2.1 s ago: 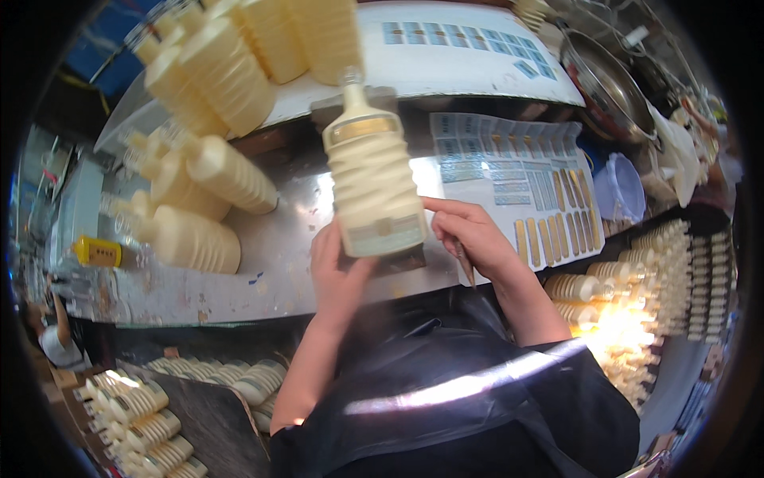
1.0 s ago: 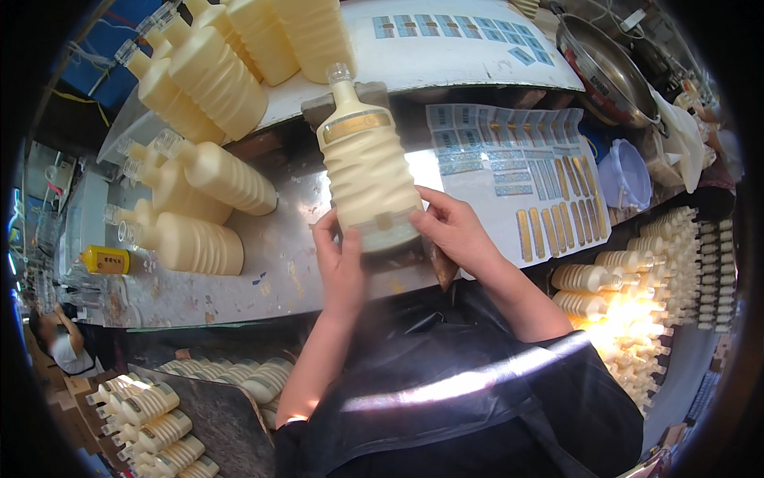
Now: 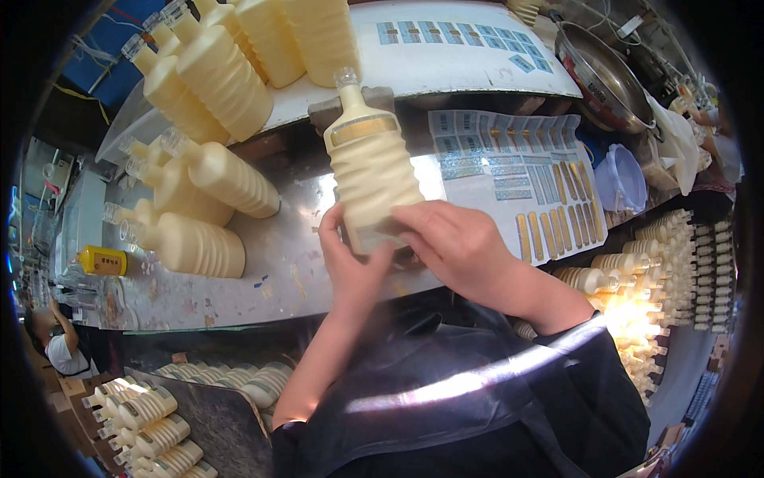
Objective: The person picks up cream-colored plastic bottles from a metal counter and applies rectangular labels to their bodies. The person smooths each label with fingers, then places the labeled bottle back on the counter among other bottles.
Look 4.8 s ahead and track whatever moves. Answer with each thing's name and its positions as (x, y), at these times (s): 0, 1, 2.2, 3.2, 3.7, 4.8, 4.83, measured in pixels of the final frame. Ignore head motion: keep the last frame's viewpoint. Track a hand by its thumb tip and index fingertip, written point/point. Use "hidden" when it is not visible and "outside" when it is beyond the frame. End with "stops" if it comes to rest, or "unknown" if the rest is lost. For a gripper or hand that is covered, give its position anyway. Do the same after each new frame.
brown flat scraper: (403, 234) (439, 232) hidden (420, 225) (429, 238) (432, 232) (422, 237)
left hand: (386, 243)/(340, 206) (351, 226)/(336, 204) (400, 236)/(359, 207) (390, 249)/(349, 214) (381, 226)/(339, 204) (352, 226)/(341, 201) (351, 227)/(342, 201)
right hand: (413, 241)/(405, 218) (442, 218)/(442, 204) (409, 281)/(395, 268) (417, 220)/(430, 203) (433, 221)/(438, 207) (438, 221)/(442, 206) (426, 228)/(429, 211)

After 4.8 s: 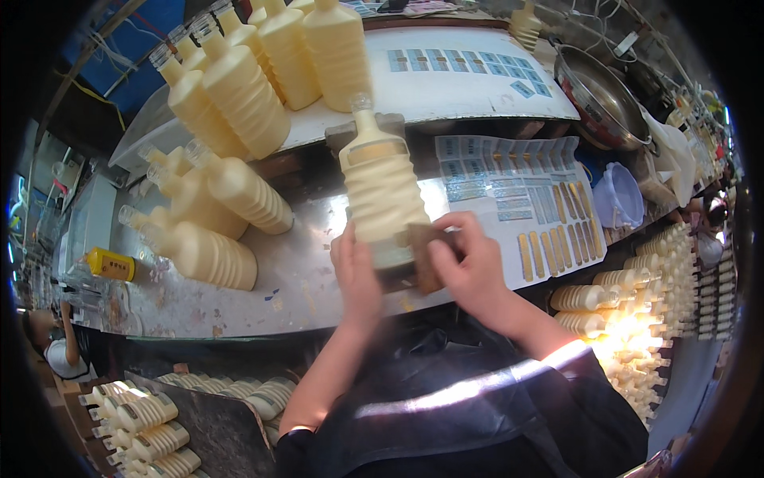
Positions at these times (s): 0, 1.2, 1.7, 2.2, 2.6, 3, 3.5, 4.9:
brown flat scraper: (430, 255) hidden (491, 286) hidden hidden hidden hidden (435, 195)
long blue strip label: (467, 195) (467, 195) (467, 195) (462, 212) (478, 254) (479, 274) (478, 277) (375, 162)
left hand: (363, 245)/(353, 221) (382, 260)/(363, 224) (385, 264)/(393, 234) (389, 268)/(391, 237) (472, 302)/(478, 289) (468, 293)/(472, 303) (470, 284)/(468, 287) (354, 164)/(349, 159)
right hand: (433, 246)/(437, 230) (406, 294)/(382, 278) (481, 245)/(481, 249) (479, 244)/(476, 221) (485, 292)/(487, 267) (489, 303)/(487, 291) (482, 298)/(479, 276) (395, 155)/(403, 158)

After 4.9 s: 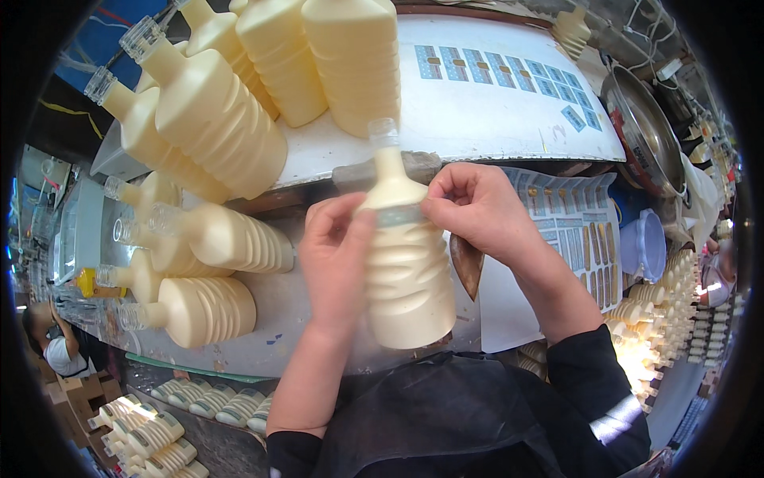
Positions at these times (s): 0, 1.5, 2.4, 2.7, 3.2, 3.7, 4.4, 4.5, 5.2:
brown flat scraper: (467, 263) (459, 265) (463, 279) (460, 278) (476, 272) (477, 281) (472, 283) (472, 283) (458, 272)
left hand: (370, 214)/(363, 202) (371, 215)/(359, 196) (344, 224)/(336, 198) (346, 220)/(347, 200) (371, 244)/(343, 207) (412, 269)/(357, 225) (414, 265)/(355, 217) (412, 264)/(351, 215) (352, 220)/(348, 199)
right hand: (424, 206)/(431, 208) (416, 203)/(422, 193) (425, 206)/(419, 190) (420, 211)/(420, 193) (448, 205)/(429, 190) (452, 220)/(431, 201) (456, 218)/(440, 198) (457, 216)/(442, 198) (422, 203)/(421, 194)

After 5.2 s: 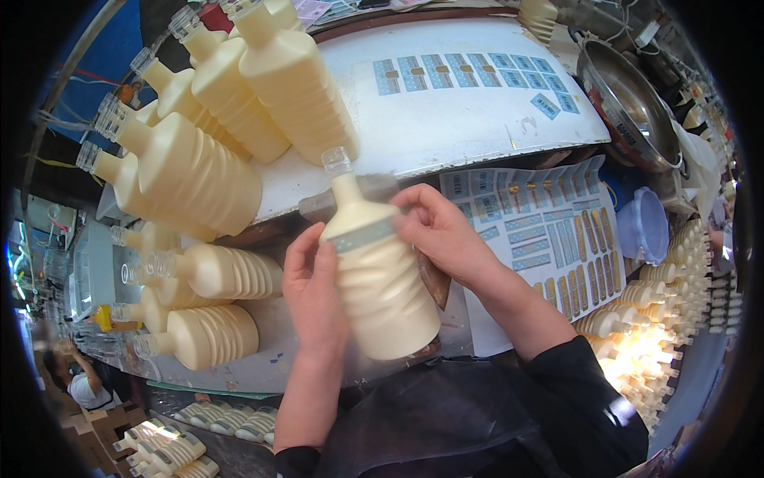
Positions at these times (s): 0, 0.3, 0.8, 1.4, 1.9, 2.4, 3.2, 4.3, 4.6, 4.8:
cream ribbed bottle: (377, 271) (378, 271) (381, 273) (381, 276) (381, 272) (374, 278) (384, 271) (383, 268) (382, 271) (393, 274)
brown flat scraper: (436, 282) (436, 282) (438, 278) (345, 194) (401, 180) (327, 183) (365, 194) (399, 184) (349, 186) (363, 185)
left hand: (326, 244)/(321, 224) (328, 243)/(320, 223) (327, 243)/(323, 226) (336, 239)/(326, 220) (335, 244)/(327, 222) (325, 245)/(337, 220) (348, 231)/(343, 218) (322, 239)/(344, 220) (323, 238)/(348, 217) (324, 238)/(350, 216)
right hand: (392, 220)/(392, 210) (392, 220)/(392, 208) (392, 218)/(393, 209) (367, 190)/(370, 158) (413, 171)/(415, 140) (341, 205)/(334, 164) (376, 195)/(369, 156) (412, 182)/(410, 149) (361, 190)/(361, 158) (315, 210)/(323, 195)

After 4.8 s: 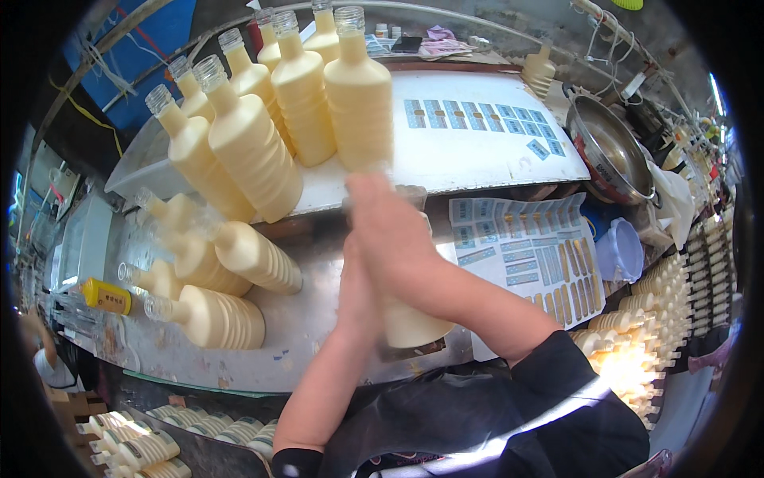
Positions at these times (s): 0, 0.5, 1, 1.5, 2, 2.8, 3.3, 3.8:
cream ribbed bottle: (408, 275) (402, 269) (390, 275) (395, 271) (393, 268) stops
brown flat scraper: (396, 192) (417, 196) (409, 193) (527, 189) (542, 219) (494, 296) (449, 352) (450, 354)
long blue strip label: (382, 237) (391, 234) (375, 238) (380, 238) (382, 228) (388, 222) stops
blue rectangular barcode label: (538, 148) (538, 148) (538, 148) (532, 146) (533, 171) (413, 320) stops
left hand: (354, 235)/(373, 224) (359, 231)/(374, 232) (341, 245)/(348, 232) (395, 308)/(350, 271) (391, 315)/(355, 282) (389, 310)/(364, 288) (402, 312)/(360, 286) (400, 318)/(365, 291)
right hand: (355, 207)/(361, 196) (431, 201)/(429, 174) (425, 203)/(424, 173) (533, 156)/(531, 153) (539, 189)/(536, 179) (436, 346)/(432, 333) (421, 314)/(441, 276) (421, 316)/(441, 279)

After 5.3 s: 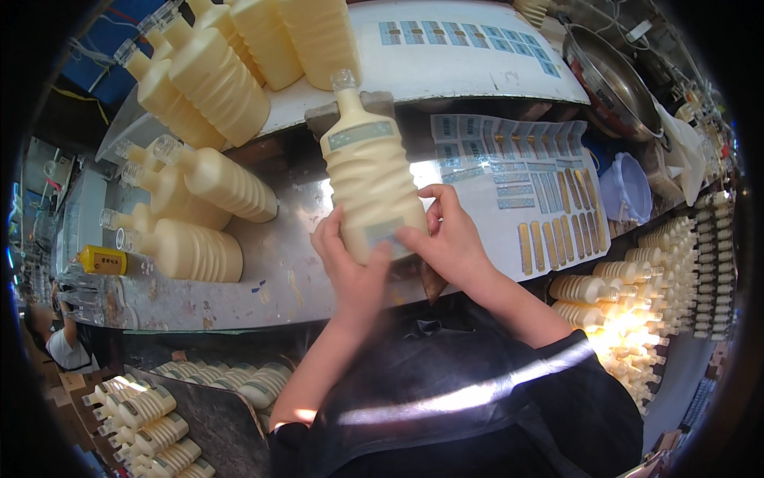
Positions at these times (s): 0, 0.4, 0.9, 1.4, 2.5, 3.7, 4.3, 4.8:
cream ribbed bottle: (371, 180) (373, 180) (371, 179) (370, 178) (376, 180) (377, 179) (364, 176) (361, 165)
brown flat scraper: (432, 281) (432, 281) (405, 218) (416, 220) hidden (436, 231) (417, 229) (401, 228)
blue rectangular barcode label: (387, 238) (388, 238) (387, 239) (387, 240) (393, 233) (400, 238) (367, 225) (357, 234)
left hand: (383, 244)/(338, 207) (387, 243)/(339, 207) (391, 245)/(338, 207) (353, 232)/(331, 208) (328, 227)/(340, 209) (370, 224)/(335, 201) (316, 216)/(322, 201) (342, 218)/(325, 194)
right hand: (400, 234)/(423, 196) (401, 232)/(423, 197) (415, 215)/(410, 187) (416, 234)/(416, 200) (382, 280)/(377, 270) (440, 224)/(445, 202) (348, 275)/(346, 268) (405, 233)/(417, 214)

